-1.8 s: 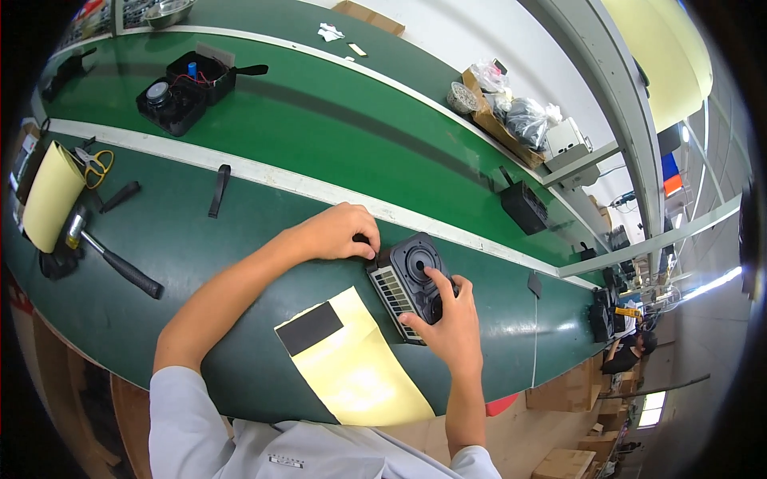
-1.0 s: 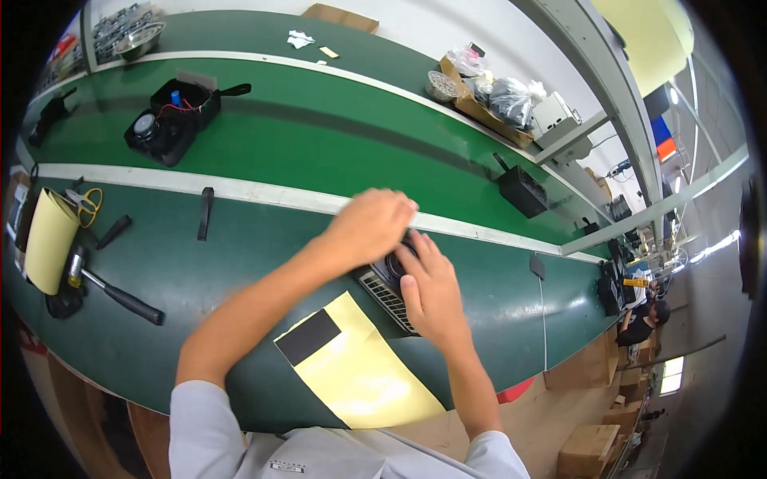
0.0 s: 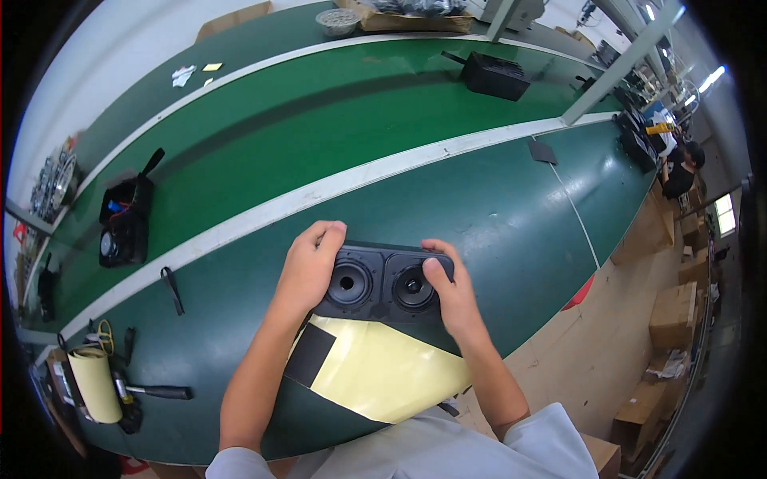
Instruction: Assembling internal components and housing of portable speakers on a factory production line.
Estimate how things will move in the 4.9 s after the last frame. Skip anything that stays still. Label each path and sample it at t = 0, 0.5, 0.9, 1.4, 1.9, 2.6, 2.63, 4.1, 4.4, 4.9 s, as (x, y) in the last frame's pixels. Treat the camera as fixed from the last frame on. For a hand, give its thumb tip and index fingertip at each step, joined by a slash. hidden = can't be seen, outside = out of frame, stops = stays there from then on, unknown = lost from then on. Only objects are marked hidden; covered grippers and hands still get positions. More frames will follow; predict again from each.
black portable speaker: (381, 285) (373, 289) (370, 278) (374, 255) (343, 97) (390, 91) stops
yellow backing sheet with black pads: (378, 365) (378, 365) (378, 365) (378, 365) (378, 365) (387, 369) (386, 372) (387, 367) (390, 369) (393, 352)
small black foam pad: hidden hidden hidden hidden hidden hidden hidden hidden (357, 324) (182, 191)
left hand: (341, 223)/(342, 227) (346, 289)/(351, 270) (337, 261)/(347, 245) (297, 258)/(314, 218) (326, 250)/(318, 231) (319, 339)/(303, 317) (319, 344)/(303, 322) (333, 350)/(314, 326) (334, 348)/(315, 325) (333, 338)/(326, 321)
right hand: (426, 260)/(428, 245) (420, 301)/(424, 242) (421, 285)/(414, 242) (388, 303)/(357, 227) (348, 126)/(327, 77) (336, 324)/(324, 300) (336, 331)/(323, 306) (364, 339)/(350, 310) (357, 341)/(355, 329) (190, 195)/(188, 184)

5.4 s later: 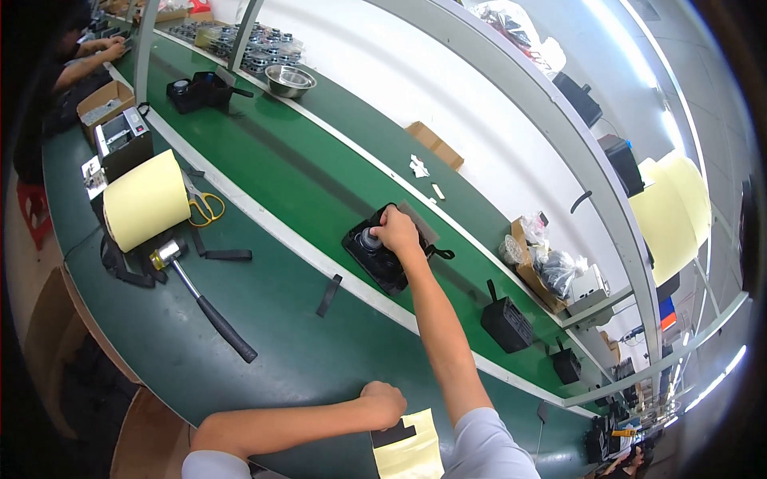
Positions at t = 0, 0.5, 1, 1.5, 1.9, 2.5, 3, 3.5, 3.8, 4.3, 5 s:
black portable speaker: (386, 251) (372, 248) (422, 289) (446, 371) (459, 381) (447, 384) (470, 387) (471, 389) (480, 393) (504, 397) (504, 409)
yellow backing sheet with black pads: (406, 450) (393, 442) (408, 461) stops
small black foam pad: hidden hidden hidden hidden (466, 407) (466, 407) (475, 405) (475, 400) (486, 403) hidden hidden
left hand: (377, 427)/(383, 417) (366, 426)/(369, 408) (362, 416)/(356, 392) (356, 411)/(352, 393) (449, 373)/(460, 343) (475, 356)/(471, 347) (491, 361)/(491, 356) (444, 392)/(457, 369) (413, 412)/(436, 382) (459, 377)/(463, 358) (472, 365)/(470, 356)
right hand: (378, 230)/(388, 218) (380, 237)/(382, 235) (410, 296)/(412, 288) (435, 374)/(432, 370) (503, 384)/(508, 376) (493, 397)/(491, 396) (497, 390)/(481, 378) (494, 382)/(479, 381) (504, 387)/(491, 378) (521, 383)/(508, 368) (518, 396)/(510, 383)

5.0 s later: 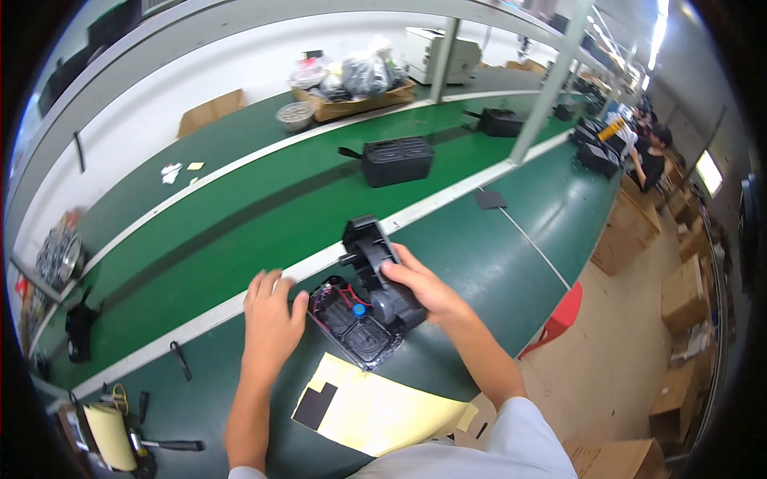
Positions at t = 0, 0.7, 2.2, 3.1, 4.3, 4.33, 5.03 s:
black portable speaker: (369, 302) (379, 312) (362, 317) (359, 321) (355, 319) (355, 319) (366, 313)
left hand: (295, 293)/(292, 283) (351, 304)/(362, 303) (320, 283)/(321, 271) (306, 286)/(317, 278) (311, 294)/(318, 278) (312, 296)/(319, 279) (306, 288)/(315, 276)
right hand: (383, 262)/(376, 245) (390, 292)/(393, 251) (358, 323)/(356, 274) (348, 330)/(350, 277) stops

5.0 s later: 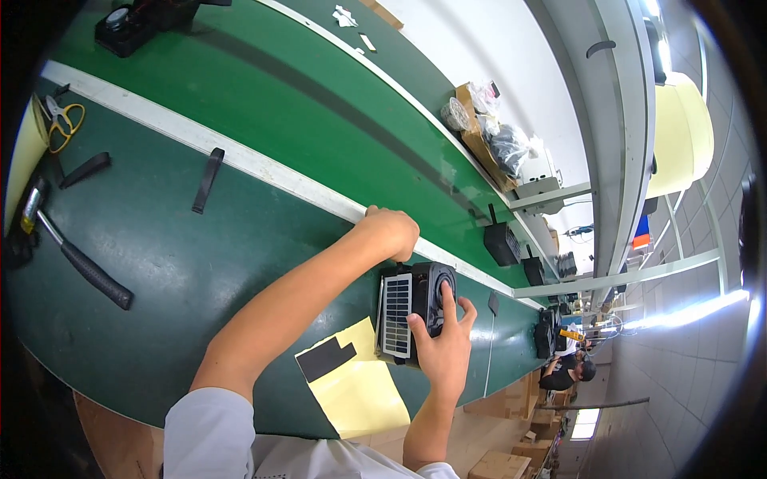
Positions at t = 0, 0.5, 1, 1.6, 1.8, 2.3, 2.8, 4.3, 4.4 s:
black portable speaker: (415, 311) (416, 312) (426, 309) (425, 306) (417, 298) (421, 303) (425, 317) (435, 284) (436, 284)
left hand: (390, 250)/(395, 246) (390, 250)/(395, 246) (396, 274)/(398, 269) (381, 267)/(383, 265) (365, 257)/(368, 255) (426, 252)/(399, 254) (411, 303)/(401, 268) (402, 252)/(393, 249) (403, 254)/(395, 252)

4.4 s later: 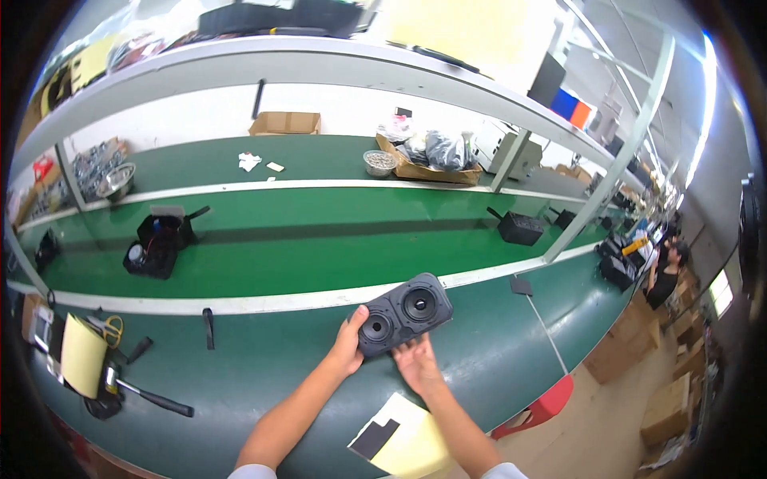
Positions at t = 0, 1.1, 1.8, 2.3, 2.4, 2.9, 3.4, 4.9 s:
black portable speaker: (403, 315) (385, 229) (391, 243) stops
black portable speaker: (158, 243) (158, 243) (158, 243) (158, 243) (158, 243) (158, 243) (158, 243) (229, 261)
yellow backing sheet with black pads: (404, 439) (430, 408) (425, 410) (417, 421) (413, 420) (393, 430) (374, 435) (346, 429)
small black foam pad: (373, 404) (373, 404) (373, 404) (373, 404) (373, 404) (379, 400) (265, 351) (382, 253)
left hand: (365, 308)/(372, 309) (408, 450)/(413, 429) (412, 443)/(403, 417) (403, 447)/(395, 416) (404, 446)/(398, 414) (392, 453)/(379, 432) (357, 462)/(351, 445) (227, 269)/(220, 266)
right hand: (418, 349)/(421, 315) (403, 249)/(418, 214) (417, 335)/(412, 302) (412, 402)/(408, 378) (405, 397)/(399, 376) (374, 406)/(380, 395) (275, 374)/(269, 352) (389, 247)/(389, 249)

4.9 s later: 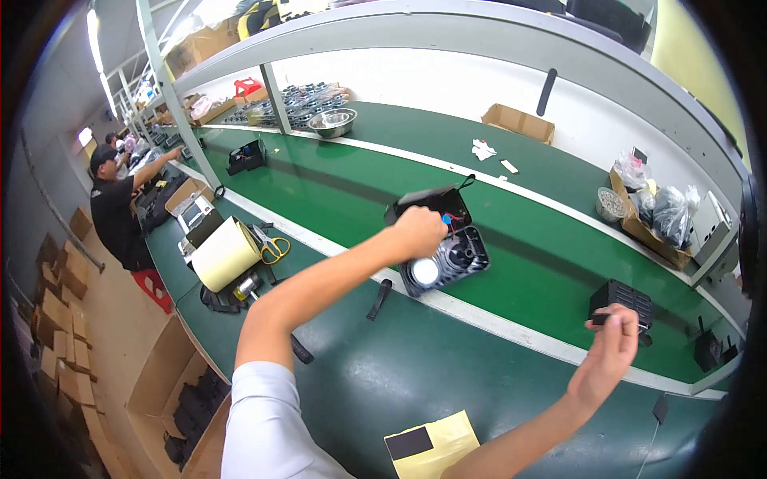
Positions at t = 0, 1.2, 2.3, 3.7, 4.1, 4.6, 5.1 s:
black portable speaker: (437, 239) (433, 300) (497, 328) (525, 329) (514, 337) (507, 346) (492, 340)
small black foam pad: (600, 319) (455, 322) (511, 338) (528, 340) hidden hidden hidden
left hand: (429, 244)/(424, 238) (430, 306)/(425, 307) (477, 349)/(477, 319) (504, 304)/(503, 304) (486, 318)/(492, 323) (480, 316)/(489, 325) (474, 306)/(489, 296)
right hand: (610, 315)/(608, 317) (466, 309)/(494, 309) (548, 301)/(532, 300) (571, 286)/(556, 284) (545, 297)/(550, 284) (516, 316)/(536, 291) (479, 350)/(504, 287)

